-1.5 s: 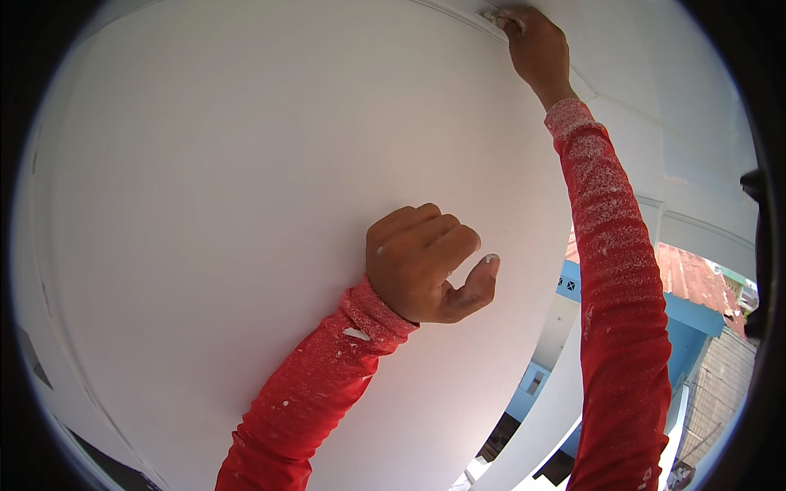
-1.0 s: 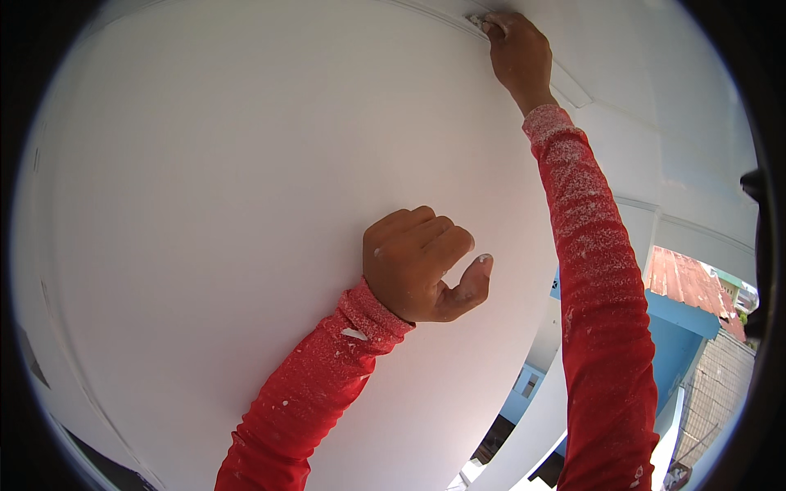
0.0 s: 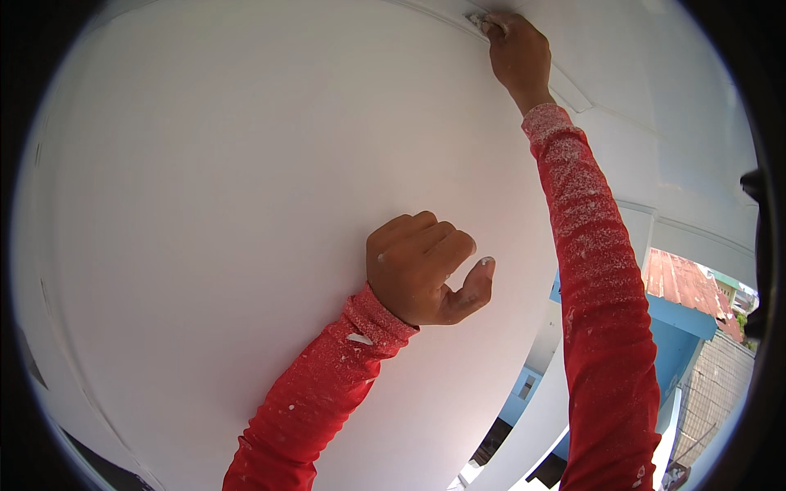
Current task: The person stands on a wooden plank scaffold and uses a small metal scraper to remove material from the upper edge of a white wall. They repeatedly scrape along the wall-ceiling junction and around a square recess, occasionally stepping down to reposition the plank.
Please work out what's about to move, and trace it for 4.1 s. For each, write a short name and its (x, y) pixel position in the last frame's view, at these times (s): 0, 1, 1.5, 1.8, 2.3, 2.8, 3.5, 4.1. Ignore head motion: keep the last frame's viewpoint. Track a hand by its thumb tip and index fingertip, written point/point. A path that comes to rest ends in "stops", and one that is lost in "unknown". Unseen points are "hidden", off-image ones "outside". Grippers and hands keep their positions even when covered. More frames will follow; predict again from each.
small metal scraper blade: (480, 22) (471, 19) (477, 6) (461, 10) (457, 22) (461, 18) (458, 14) (455, 16)
left hand: (478, 259)/(451, 265) (476, 247)/(462, 254) (478, 249)/(464, 253) (479, 243)/(464, 247) (490, 242)/(475, 246) (493, 249)/(464, 262) (490, 245)/(476, 249) (495, 242)/(481, 245)
right hand: (483, 22)/(481, 16) (485, 15)/(484, 8) (482, 14)/(481, 9) (482, 11)/(478, 7) (472, 17)/(473, 9) (473, 20)/(469, 18) (467, 16)/(466, 10) (464, 18)/(467, 11)

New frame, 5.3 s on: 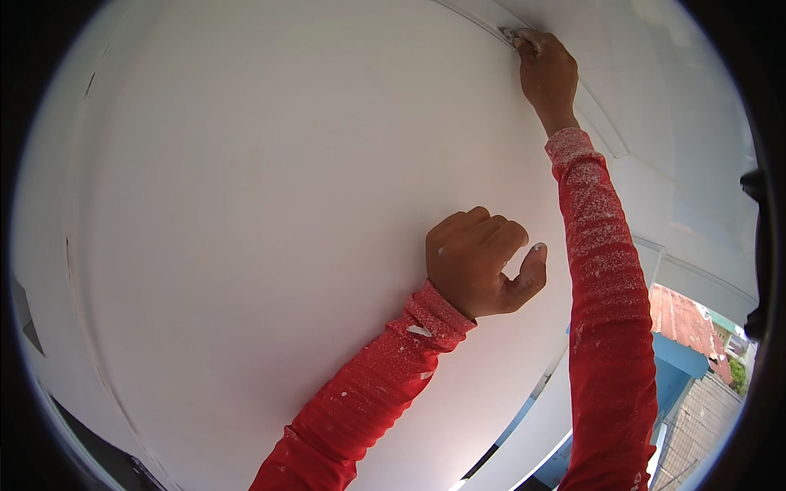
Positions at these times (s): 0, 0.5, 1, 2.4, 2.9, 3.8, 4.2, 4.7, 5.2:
small metal scraper blade: (511, 36) (500, 32) (509, 27) (505, 22) (491, 15) (504, 1) (499, 4) (515, 2) (514, 19)
left hand: (523, 245)/(514, 253) (526, 250)/(517, 257) (527, 246)/(518, 254) (530, 232)/(521, 244) (528, 237)/(516, 248) (535, 218)/(520, 233) (529, 217)/(516, 228) (539, 213)/(526, 226) (536, 210)/(526, 222)
right hand: (521, 38)/(520, 33) (517, 30)/(518, 23) (514, 29)/(514, 23) (517, 23)/(518, 18) (503, 20)/(499, 14) (511, 6)/(512, 1) (510, 7)/(509, 2) (524, 5)/outside (532, 18)/(530, 14)

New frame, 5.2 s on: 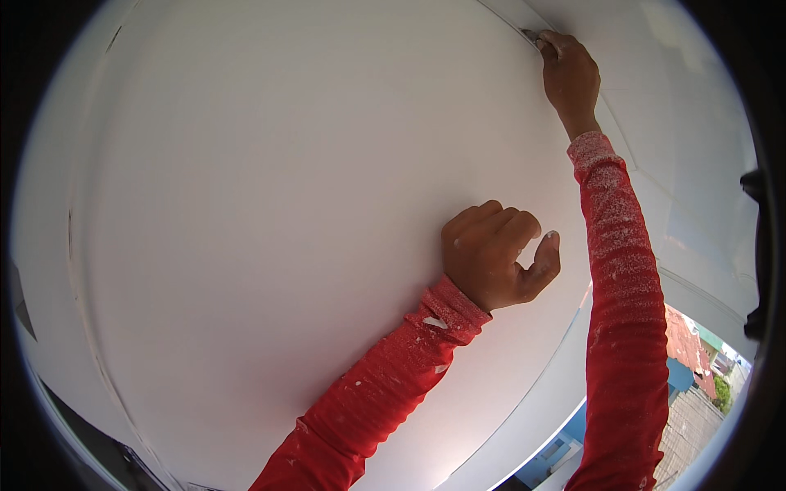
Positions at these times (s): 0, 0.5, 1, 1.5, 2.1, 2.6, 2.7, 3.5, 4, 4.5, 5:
small metal scraper blade: (532, 36) (538, 38) (536, 53) (542, 63) (591, 113) (568, 107) (565, 100) (526, 48) (538, 57) (564, 81) (544, 63)
left hand: (536, 233)/(526, 244) (539, 243)/(528, 255) (523, 262)/(511, 274) (507, 262)/(502, 273) (505, 262)/(499, 270) (502, 260)/(495, 267) (503, 260)/(496, 267) (509, 260)/(502, 271) (509, 259)/(500, 269) stops
right hand: (550, 37)/(548, 31) (549, 42)/(549, 38) (559, 65)/(554, 60) (561, 70)/(555, 61) (594, 116)/(593, 110) (577, 109)/(574, 102) (575, 103)/(573, 97) (540, 54)/(535, 45) (557, 71)/(550, 61) (577, 91)/(572, 80) (559, 73)/(554, 66)

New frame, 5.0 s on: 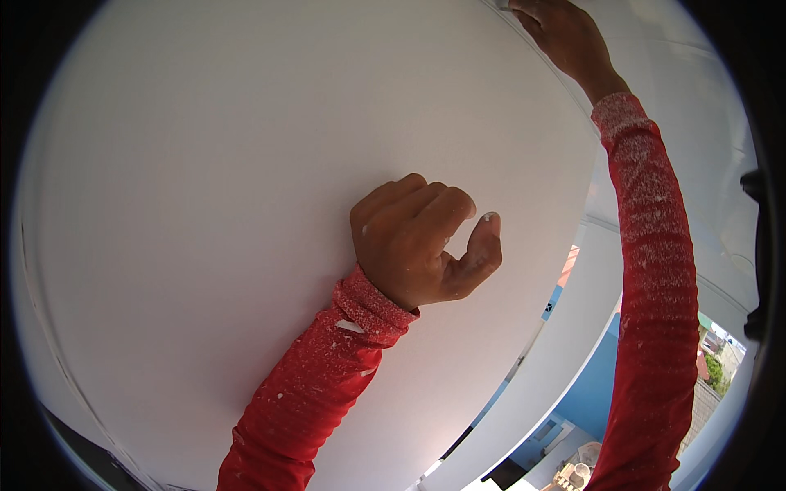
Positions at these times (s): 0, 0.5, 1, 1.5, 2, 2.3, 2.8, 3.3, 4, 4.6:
small metal scraper blade: (505, 6) (531, 30) (552, 52) (542, 43) (541, 40) (551, 52) (564, 54) outside (562, 31) (564, 104)
left hand: (463, 214)/(455, 225) (460, 209)/(453, 219) (459, 207)/(451, 215) (460, 205)/(451, 215) (458, 205)/(450, 216) (457, 205)/(448, 216) (470, 213)/(443, 227) (456, 215)/(453, 225) (455, 209)/(450, 219) (444, 230)/(437, 240)
right hand: (522, 15)/(517, 9) (550, 43)/(540, 32) (562, 57)/(557, 48) (559, 49)/(554, 40) (556, 48)/(552, 39) (564, 59)/(559, 51) (570, 61)/(570, 56) outside (568, 38)/(567, 36) (568, 111)/(569, 110)

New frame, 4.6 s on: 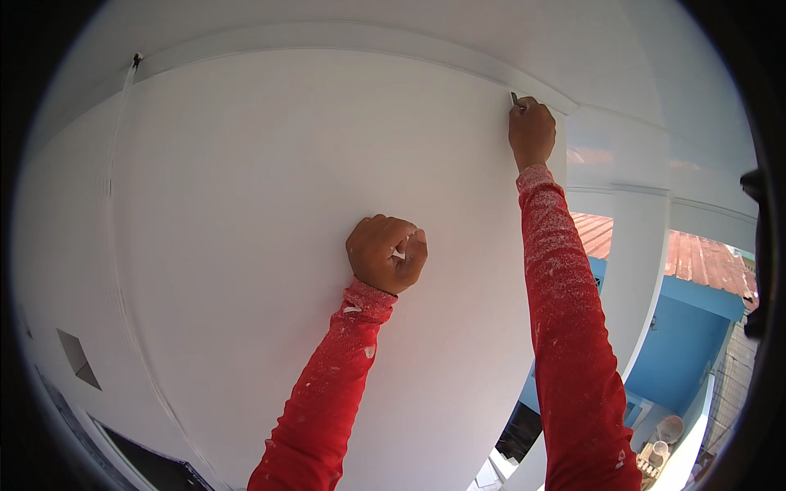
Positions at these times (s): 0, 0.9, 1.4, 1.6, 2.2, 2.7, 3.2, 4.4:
small metal scraper blade: (515, 101) (474, 80) (301, 85) (410, 71) hidden hidden outside (270, 213)
left hand: (418, 233)/(412, 240) (424, 273)/(413, 274) (438, 279)/(427, 253) (429, 277)/(416, 268) (446, 382)/(446, 370) outside outside outside
right hand: (518, 106)/(521, 103) (472, 87)/(473, 86) (316, 91)/(315, 89) (417, 79)/(419, 78) (492, 482)/(490, 484) outside outside (279, 226)/(280, 220)

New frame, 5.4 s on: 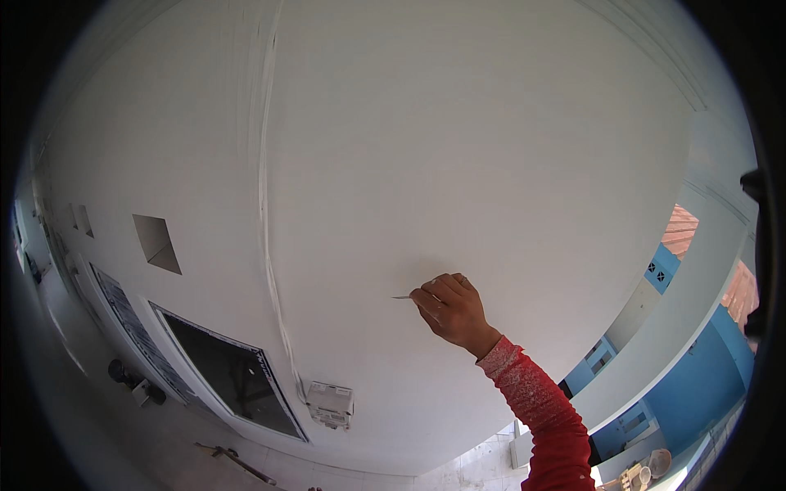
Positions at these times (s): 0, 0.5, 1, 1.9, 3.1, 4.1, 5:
small metal scraper blade: (404, 297) outside outside outside outside outside outside
left hand: outside (240, 259)/(241, 262) (243, 208)/(227, 193) stops
right hand: (422, 296)/(420, 294) outside outside outside outside outside outside

